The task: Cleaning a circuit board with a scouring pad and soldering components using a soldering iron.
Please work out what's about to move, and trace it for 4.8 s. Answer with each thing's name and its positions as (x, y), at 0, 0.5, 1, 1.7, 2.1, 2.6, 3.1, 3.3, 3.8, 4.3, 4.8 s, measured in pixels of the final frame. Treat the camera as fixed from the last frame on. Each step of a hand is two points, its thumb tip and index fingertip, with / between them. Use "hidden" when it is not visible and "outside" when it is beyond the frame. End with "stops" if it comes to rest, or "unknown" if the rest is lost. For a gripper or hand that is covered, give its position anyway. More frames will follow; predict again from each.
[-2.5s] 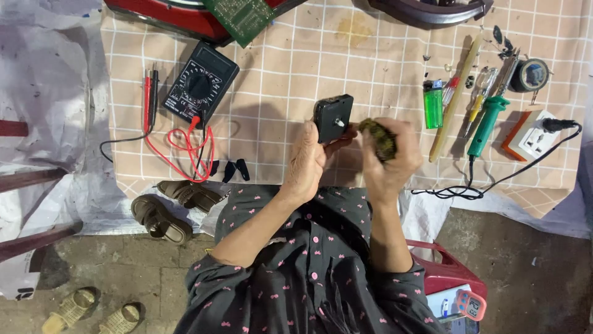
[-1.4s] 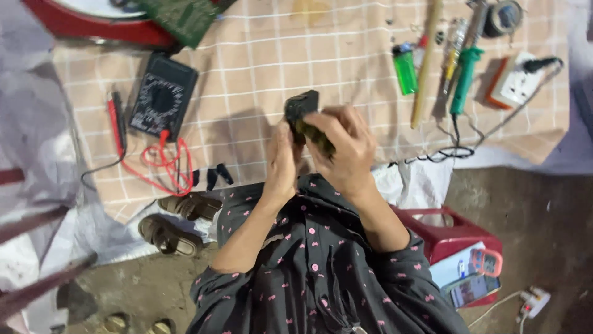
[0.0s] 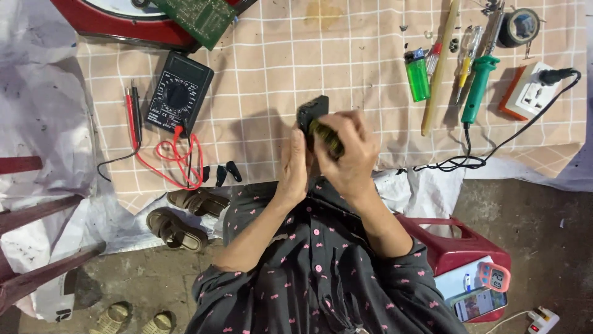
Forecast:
black square clock movement: (312, 117) (335, 73) (433, 14) (449, 3) (440, 7) stops
yellow-green scouring pad: (327, 137) (386, 117) (380, 122) (381, 123) (381, 124) (378, 118) (368, 117) (367, 116) (368, 118) (369, 119) (362, 125)
long green circuit board: (193, 12) (193, 12) (193, 12) (193, 12) (193, 12) (193, 12) (193, 12) (193, 12) outside outside (269, 42)
left hand: (308, 118)/(302, 104) (327, 87)/(327, 62) (434, 36)/outside (434, 22)/outside (394, 50)/(409, 10) (156, 125)/(143, 106) (140, 149)/(134, 137) (117, 129)/(113, 116) (183, 35)/(197, 26) (209, 44)/(198, 33) (272, 120)/(259, 101)
right hand: (317, 132)/(318, 121) (373, 112)/(379, 104) (369, 117)/(375, 108) (371, 119)/(376, 110) (371, 120)/(376, 108) (367, 108)/(381, 92) (365, 105)/(374, 94) (360, 106)/(370, 98) (369, 109)/(375, 101) (367, 110)/(370, 107) (350, 118)/(352, 98)

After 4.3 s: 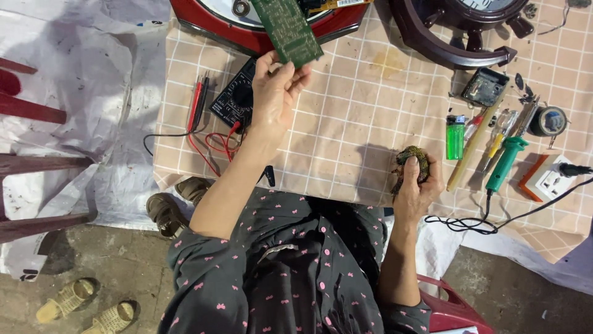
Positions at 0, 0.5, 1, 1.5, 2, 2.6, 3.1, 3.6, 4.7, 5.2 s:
yellow-green scouring pad: (412, 164) (407, 168) (386, 175) (387, 193) (384, 203) (426, 181) (410, 168) (418, 167) (416, 168) (412, 164)
long green circuit board: (287, 23) (340, 77) (369, 121) (360, 149) (336, 149) (348, 166) (355, 174) (358, 178) (360, 186) (359, 189)
left hand: (295, 65)/(286, 53) (332, 142)/(325, 123) (346, 179)/(343, 161) (371, 183)/(342, 124) (347, 159)/(355, 135) (360, 186)/(360, 158) (363, 194)/(367, 169) (365, 199)/(370, 174) (363, 203)/(373, 173) (360, 206)/(368, 176)
right hand: (414, 156)/(413, 154) (398, 158)/(403, 142) (369, 171)/(382, 153) (368, 187)/(376, 174) (358, 206)/(368, 191) (404, 175)/(414, 164) (390, 158)/(404, 155) (397, 155)/(411, 151) (407, 156)/(404, 148) (404, 151)/(401, 146)

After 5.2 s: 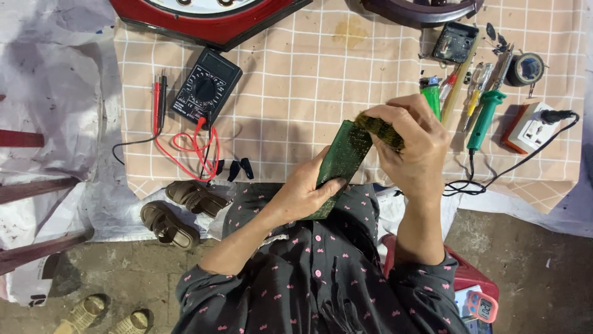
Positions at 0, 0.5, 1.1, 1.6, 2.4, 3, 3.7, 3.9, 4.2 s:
yellow-green scouring pad: (382, 131) (394, 130) (374, 141) (411, 137) (365, 171) (425, 130) (357, 175) (372, 171) (388, 178)
long green circuit board: (339, 166) (334, 162) (332, 160) (329, 155) (305, 116) (354, 143) (346, 128) (347, 130) (344, 137)
left hand: (339, 183)/(343, 151) (335, 177)/(337, 145) (338, 175)/(336, 142) (333, 171)/(328, 143) (283, 125)/(305, 90) (323, 151)/(332, 113) (323, 146)/(329, 104) (321, 150)/(325, 107) (314, 158)/(321, 116)
right hand: (372, 118)/(366, 113) (388, 123)/(383, 114) (371, 132)/(364, 126) (384, 128)/(394, 117) (352, 173)/(351, 161) (413, 124)/(417, 116) (352, 153)/(354, 155) (368, 153)/(368, 157) (383, 150)/(385, 157)

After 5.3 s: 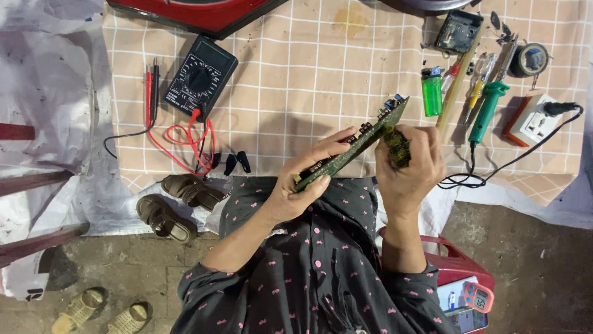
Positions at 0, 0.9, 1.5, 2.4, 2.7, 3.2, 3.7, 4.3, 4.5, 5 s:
yellow-green scouring pad: (397, 147) (421, 157) (403, 147) (414, 133) (427, 135) (417, 131) (422, 127) (416, 121) (405, 133) (408, 131)
long green circuit board: (353, 146) (336, 139) (333, 146) (339, 151) (334, 148) (336, 148) (336, 147) (338, 149) (328, 142) (326, 136)
left hand: (333, 178)/(349, 145) (304, 158)/(312, 118) (307, 167)/(317, 128) (315, 173)/(327, 137) (305, 169)/(316, 136) (312, 167)/(323, 133) (311, 167)/(320, 132) (312, 168)/(321, 134) (303, 161)/(313, 126) (296, 160)/(303, 127)
right hand: (388, 140)/(395, 132) (417, 142)/(420, 138) (403, 129)/(397, 126) (397, 126)/(404, 121) (404, 132)/(411, 127) (397, 124)/(407, 119) (401, 119)/(410, 115) (394, 113)/(405, 109) (384, 128)/(394, 125) (390, 128)/(397, 125)

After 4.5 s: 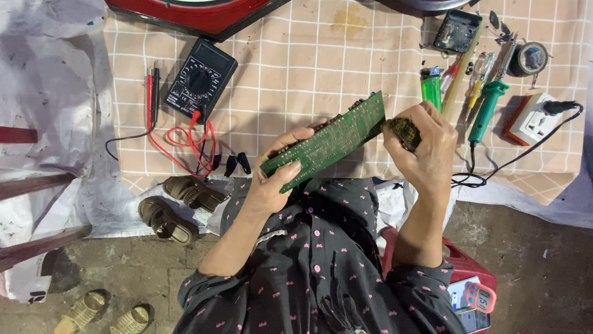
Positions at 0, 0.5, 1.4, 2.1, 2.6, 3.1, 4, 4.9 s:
yellow-green scouring pad: (404, 133) (407, 130) (398, 137) (386, 142) (381, 144) (387, 140) (392, 140) (334, 194)
long green circuit board: (327, 142) (325, 136) (329, 137) (329, 137) (327, 135) (327, 136) (323, 137) (312, 136)
left hand: (303, 161)/(312, 126) (295, 160)/(302, 128) (302, 164)/(309, 130) (306, 161)/(313, 129) (305, 161)/(310, 129) (301, 163)/(308, 131) (296, 162)/(301, 129) (291, 166)/(292, 133)
right hand: (383, 128)/(393, 124) (389, 128)/(396, 125) (381, 131)/(384, 132) (360, 137)/(367, 137) (356, 139)/(363, 143) (365, 137)/(367, 138) (371, 133)/(376, 134) (318, 194)/(323, 184)

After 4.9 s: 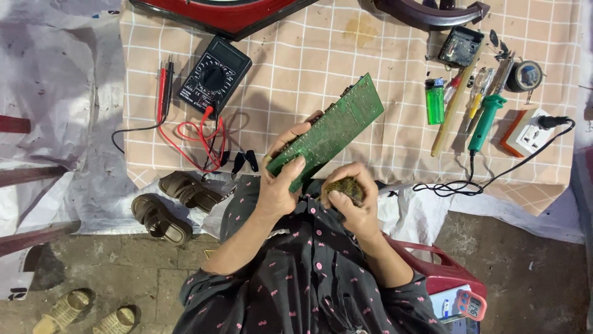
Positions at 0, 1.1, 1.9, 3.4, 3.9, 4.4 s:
yellow-green scouring pad: (345, 191) (402, 159) (387, 159) (392, 149) (379, 156) (378, 156)
long green circuit board: (328, 133) (334, 138) (339, 141) (334, 137) stops
left hand: (306, 161)/(308, 129) (306, 166)/(309, 129) (314, 170)/(318, 137) (307, 166)/(311, 134) (306, 165)/(309, 130) (306, 163)/(309, 128)
right hand: (330, 190)/(334, 181) (403, 168)/(405, 158) (374, 145)/(381, 149) (383, 133)/(388, 138) (372, 140)/(377, 144) (371, 139)/(375, 143)

